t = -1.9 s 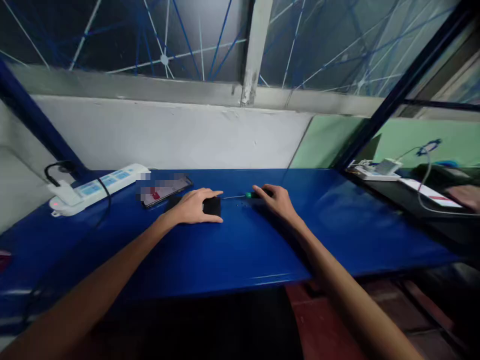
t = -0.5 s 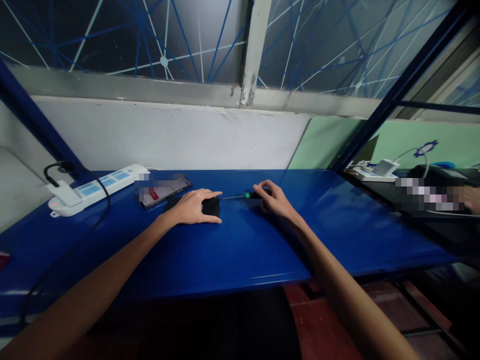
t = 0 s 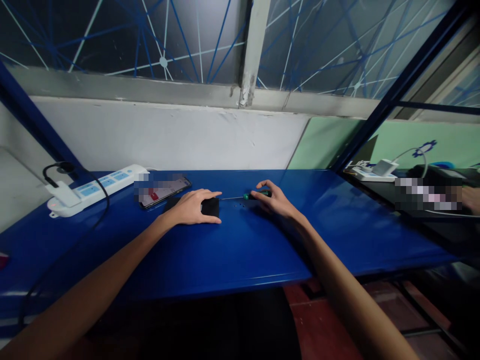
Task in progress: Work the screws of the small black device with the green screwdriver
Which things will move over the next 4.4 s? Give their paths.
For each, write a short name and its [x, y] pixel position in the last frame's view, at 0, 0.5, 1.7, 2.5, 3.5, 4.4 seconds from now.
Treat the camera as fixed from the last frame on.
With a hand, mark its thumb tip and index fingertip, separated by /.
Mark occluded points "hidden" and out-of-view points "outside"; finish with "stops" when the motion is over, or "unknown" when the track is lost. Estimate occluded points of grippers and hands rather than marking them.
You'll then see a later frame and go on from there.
green and black screwdriver: [247, 196] [247, 197] [266, 191] [258, 192] [253, 198] [257, 194]
left hand: [221, 222]/[223, 193] [221, 222]/[222, 193] [229, 229]/[227, 201] [231, 207]/[234, 206] [223, 207]/[228, 211] [230, 212]/[230, 213]
right hand: [252, 190]/[258, 193] [250, 194]/[259, 194] [272, 181]/[274, 184] [263, 181]/[271, 188] [256, 186]/[264, 191] [261, 182]/[270, 188]

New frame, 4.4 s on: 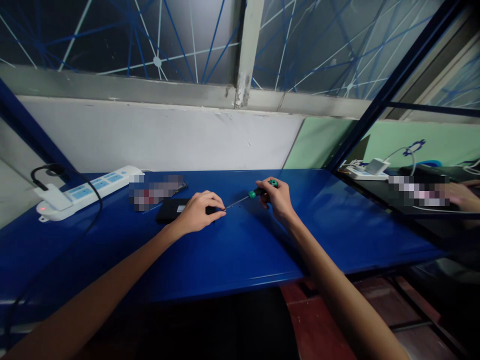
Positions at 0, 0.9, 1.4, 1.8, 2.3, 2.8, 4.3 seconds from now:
green and black screwdriver: [253, 194] [253, 194] [251, 195] [254, 192] [256, 189] [252, 192] [243, 203]
small black rectangular device: [185, 210] [185, 210] [185, 210] [188, 209] [196, 201] [196, 201] [186, 206]
left hand: [226, 212]/[226, 213] [227, 211]/[223, 214] [225, 212]/[221, 213] [221, 227]/[223, 194] [222, 213]/[223, 187] [222, 212]/[222, 189] [219, 215]/[215, 194]
right hand: [257, 182]/[266, 189] [256, 182]/[265, 188] [255, 183]/[262, 186] [259, 180]/[266, 184] [263, 177]/[269, 183] [258, 178]/[265, 185] [248, 199]/[253, 197]

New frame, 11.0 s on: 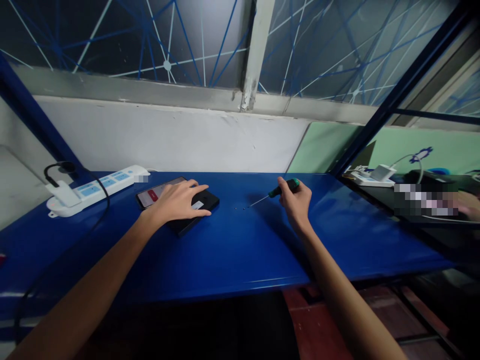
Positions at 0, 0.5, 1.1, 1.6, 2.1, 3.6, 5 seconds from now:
green and black screwdriver: [273, 193] [273, 193] [273, 192] [270, 192] [262, 196] stops
small black rectangular device: [193, 211] [196, 218] stops
left hand: [210, 212]/[208, 187] [212, 201]/[211, 189] [218, 198]/[211, 211] [219, 201]/[212, 207] [225, 205]/[230, 205] [234, 218]/[232, 216] [209, 242]/[223, 214]

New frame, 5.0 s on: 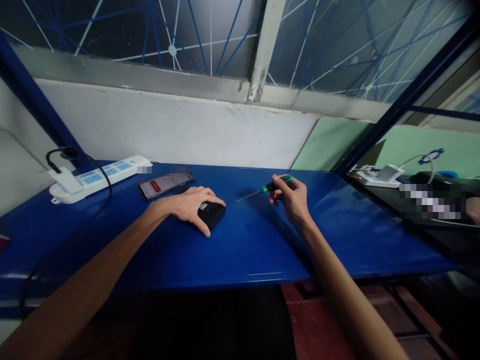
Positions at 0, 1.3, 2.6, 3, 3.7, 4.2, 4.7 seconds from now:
green and black screwdriver: [265, 189] [261, 185] [260, 188] [253, 197] stops
small black rectangular device: [200, 209] [203, 199] [203, 201] [198, 205] [196, 209] stops
left hand: [210, 235]/[225, 207] [222, 214]/[227, 190] [226, 217]/[225, 192] [223, 223]/[223, 197] [224, 228]/[223, 202] stops
right hand: [273, 176]/[275, 184] [273, 176]/[271, 183] [267, 182]/[272, 183] [260, 190]/[267, 194] [259, 193]/[268, 203] [260, 191]/[270, 204] [259, 193]/[265, 201]

